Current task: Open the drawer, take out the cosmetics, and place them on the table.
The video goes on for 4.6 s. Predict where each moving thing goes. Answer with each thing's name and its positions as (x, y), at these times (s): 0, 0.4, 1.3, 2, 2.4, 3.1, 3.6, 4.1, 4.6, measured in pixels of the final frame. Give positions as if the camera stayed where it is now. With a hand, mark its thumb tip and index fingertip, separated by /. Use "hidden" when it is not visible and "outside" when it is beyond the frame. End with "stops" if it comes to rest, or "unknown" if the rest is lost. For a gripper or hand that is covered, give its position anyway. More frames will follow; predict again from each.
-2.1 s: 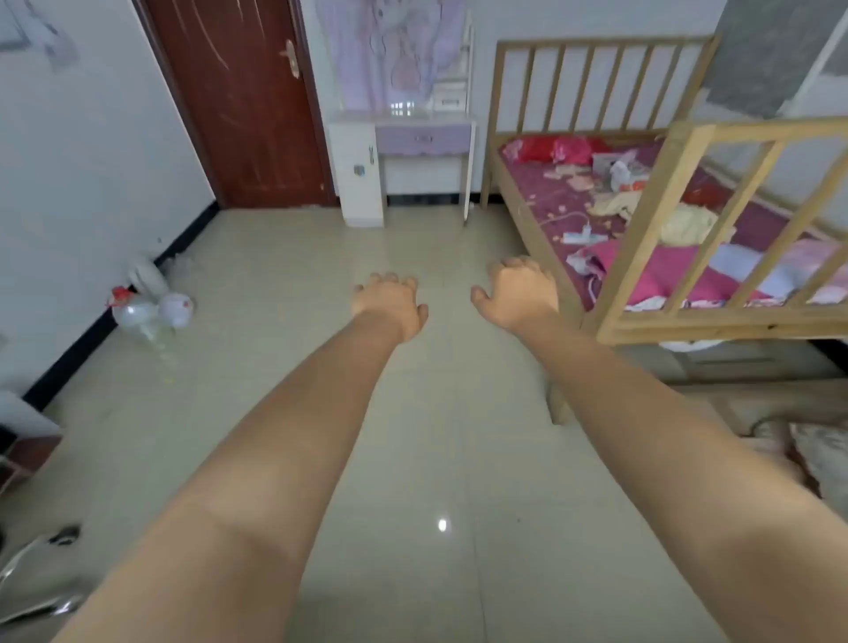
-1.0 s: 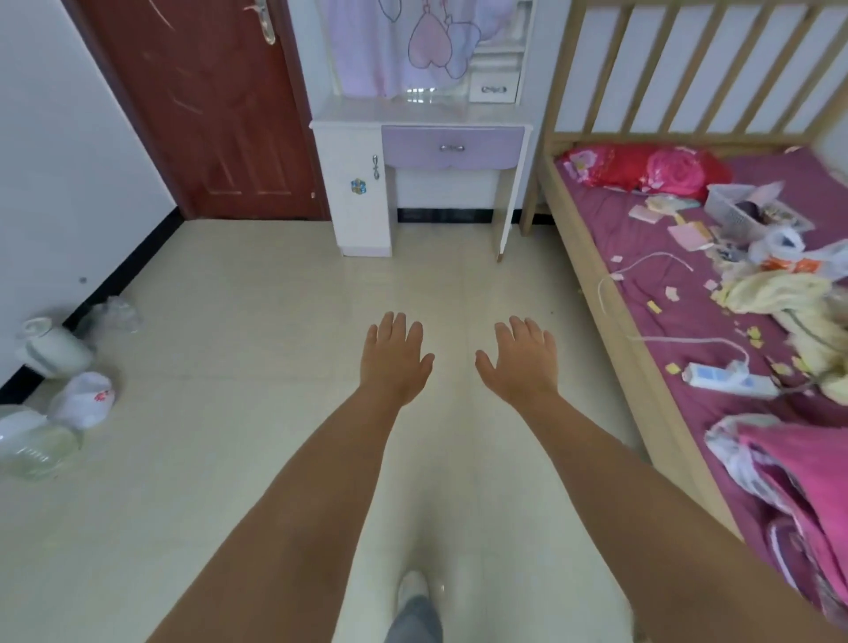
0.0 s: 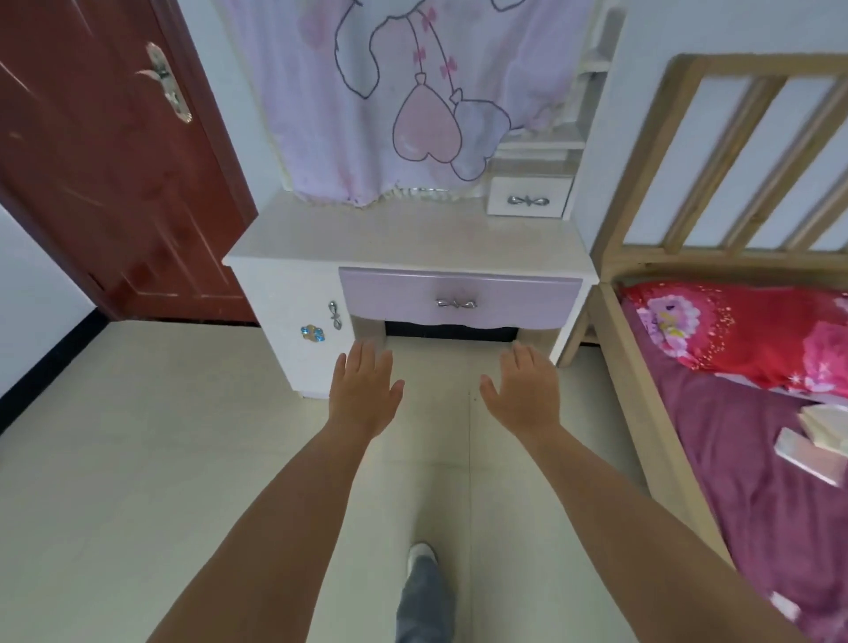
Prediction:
wide drawer with lilac front: (457, 301) (457, 301) (462, 319) (461, 330) (459, 342) (472, 361) stops
beige foundation bottle with black cap: hidden hidden hidden (379, 265) (379, 265) (366, 282) (364, 288) (323, 233) (247, 222)
small pink square blush case: hidden hidden hidden (405, 281) (405, 281) (392, 312) (404, 311) (359, 257) (276, 243)
left hand: (398, 374)/(384, 342) (413, 284)/(406, 267) (400, 293)/(402, 282) (387, 333)/(392, 322) (384, 349)/(391, 336) (367, 326)/(367, 324) (374, 327)/(368, 327) (337, 276)/(330, 266) (256, 246)/(250, 242)
right hand: (489, 386)/(507, 363) (463, 319)/(474, 303) (437, 330)/(448, 323) (462, 339)/(468, 329) (467, 356)/(466, 342) (397, 325)/(393, 310) (404, 329)/(410, 313) (356, 271)/(366, 259) (276, 254)/(282, 241)

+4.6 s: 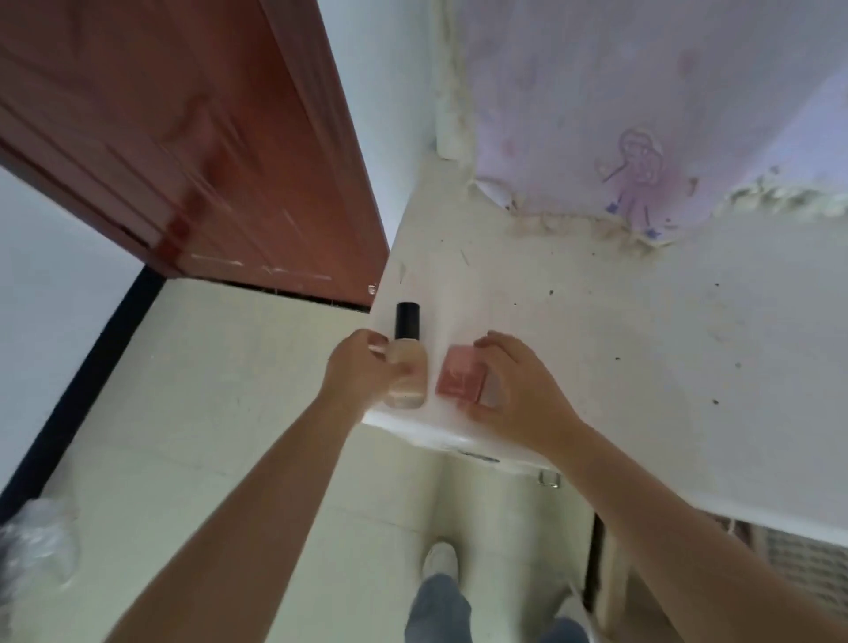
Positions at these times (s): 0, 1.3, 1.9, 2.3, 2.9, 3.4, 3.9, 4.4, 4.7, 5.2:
small round white jar: hidden (720, 526) (698, 573) (718, 595) (533, 405) (522, 396) stops
clear false eyelash box: (802, 563) (811, 578) (800, 573) outside (660, 434) (616, 422) stops
rounded dusty-pink compact: (712, 602) (712, 602) (712, 602) (712, 602) (712, 602) (712, 602) (712, 602) (697, 591) (712, 593) (801, 481)
left hand: (410, 369)/(393, 347) (700, 535)/(705, 493) (696, 586)/(677, 539) (718, 633)/(693, 561) (540, 415)/(527, 376) (523, 422)/(514, 382) (707, 563)/(682, 540) (718, 600)/(686, 550) (743, 631)/(695, 558) (825, 530)/(802, 435)
right hand: (461, 403)/(471, 355) (785, 601)/outside (786, 599)/outside outside (703, 389)/(708, 399) (686, 381)/(710, 369) outside/(847, 501) outside outside outside

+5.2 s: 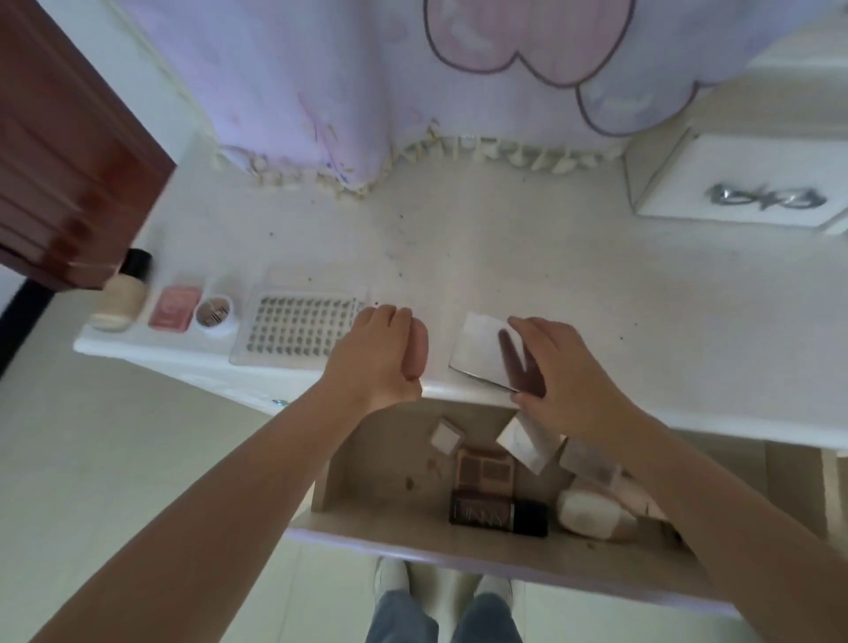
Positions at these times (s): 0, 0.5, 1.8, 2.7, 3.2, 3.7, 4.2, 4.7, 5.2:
tiny clear square eyeshadow case: (447, 436) (447, 436) (453, 458) (579, 357) (586, 358) (578, 357) stops
square silver-white compact: (529, 441) (529, 441) (578, 475) (651, 362) (655, 357) stops
tan contour palette: (484, 473) (484, 473) (484, 473) (484, 473) (484, 473) (485, 469) (505, 474) (724, 394) (720, 376)
clear pastel eyeshadow palette: (590, 461) (590, 461) (590, 461) (590, 461) (590, 461) (591, 451) (609, 458) (846, 417) (832, 383)
left hand: (417, 379)/(410, 312) (425, 360)/(413, 327) (458, 468)/(450, 425) (590, 369)/(579, 331) (595, 378)/(588, 329) (498, 481)/(466, 443) (498, 473)/(489, 458) (730, 374)/(713, 367) (729, 340)/(702, 330)
right hand: (505, 398)/(506, 316) (504, 380)/(487, 320) (596, 538)/(596, 477) (675, 391)/(662, 361) (667, 392)/(664, 356) (577, 476)/(593, 433) (604, 495)/(622, 444) outside (831, 416)/(805, 357)

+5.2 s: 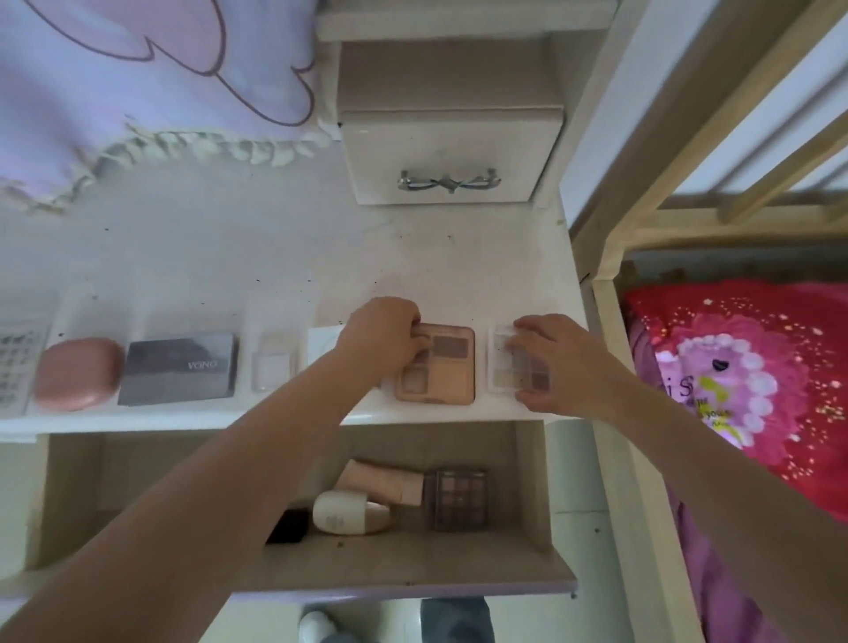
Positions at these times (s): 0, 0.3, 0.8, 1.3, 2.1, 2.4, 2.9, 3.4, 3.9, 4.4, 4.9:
dark rectangular UNNY foundation bottle: (285, 526) (285, 526) (282, 520) (293, 508) (406, 453) (536, 361) (475, 292) (467, 268) (480, 258) stops
white oval sunscreen bottle: (350, 513) (350, 513) (342, 513) (374, 507) (530, 504) (675, 374) (585, 277) (530, 261) (537, 252) stops
peach cosmetic tube: (380, 483) (380, 483) (380, 483) (380, 483) (380, 483) (380, 483) (380, 483) (380, 483) (380, 483) (391, 485) (363, 511)
left hand: (423, 329)/(413, 319) (407, 325)/(398, 314) (253, 541)/(261, 505) (255, 522)/(271, 496) (382, 498)/(381, 449) (552, 363)/(532, 338) (485, 276)/(476, 284) (464, 258)/(470, 271) (456, 245)/(447, 238) (373, 499)/(367, 448) (344, 534)/(336, 524)
right hand: (511, 392)/(500, 336) (506, 388)/(502, 342) (333, 539)/(328, 487) (351, 527)/(366, 486) (518, 513)/(541, 482) (679, 368)/(694, 345) (584, 245)/(582, 237) (541, 217)/(537, 220) (550, 217)/(550, 213) (455, 499)/(457, 458) (452, 508)/(440, 478)

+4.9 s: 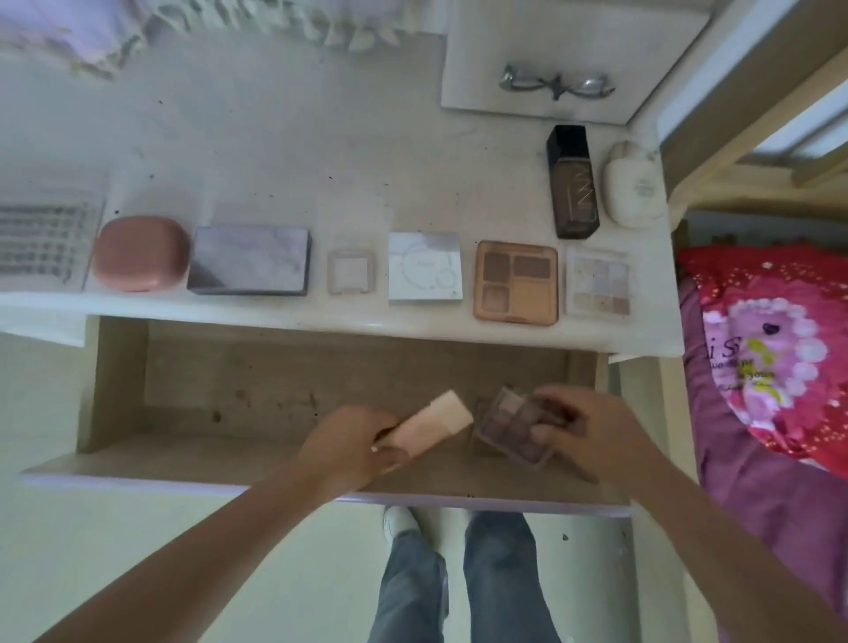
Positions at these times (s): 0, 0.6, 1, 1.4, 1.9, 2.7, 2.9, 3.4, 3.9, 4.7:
peach cosmetic tube: (427, 424) (428, 156) (433, 181) (431, 172) stops
dark nine-shade eyeshadow palette: (517, 426) (508, 157) (502, 185) (509, 183) stops
clear square case of mauve blush: hidden (497, 419) (497, 419) (497, 419) (495, 423) (424, 434) (393, 434) (356, 300) (341, 181) (353, 176)
left hand: (410, 443)/(398, 435) (424, 169)/(420, 176) (417, 181)/(400, 188) (405, 223)/(401, 207) (355, 483)/(345, 506) (329, 488)/(324, 468) (300, 511)/(295, 476) (230, 415)/(224, 375) (266, 256)/(267, 212) (278, 340)/(283, 305)
right hand: (525, 426)/(514, 398) (517, 113)/(508, 107) (529, 152)/(519, 136) (533, 203)/(524, 178) (491, 435)/(500, 403) (430, 434)/(429, 434) (410, 433)/(400, 424) (371, 274)/(377, 258) (356, 157)/(354, 149) (351, 306)/(347, 282)

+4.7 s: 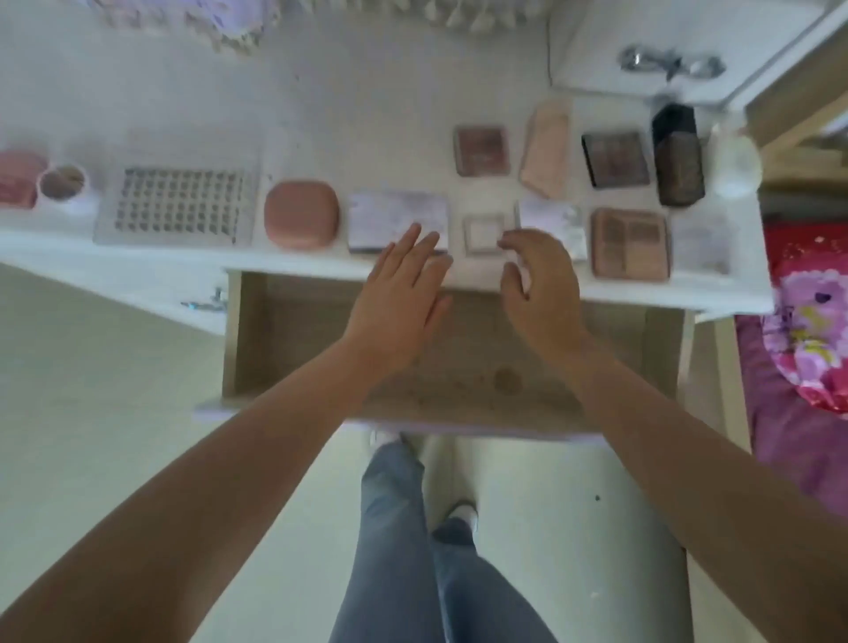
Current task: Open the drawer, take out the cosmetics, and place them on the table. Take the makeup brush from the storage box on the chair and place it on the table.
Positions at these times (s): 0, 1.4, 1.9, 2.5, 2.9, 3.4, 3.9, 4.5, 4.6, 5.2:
wide drawer with lilac front: (457, 365) (474, 312) (471, 309) (371, 331) (371, 331) hidden hidden hidden hidden hidden
left hand: (443, 294)/(433, 266) (430, 337)/(388, 249) (428, 323)/(404, 228) (204, 370)/(127, 322) outside unknown
right hand: (509, 264)/(500, 243) (544, 342)/(581, 264) (550, 347)/(581, 269) (272, 305)/(237, 228) outside unknown

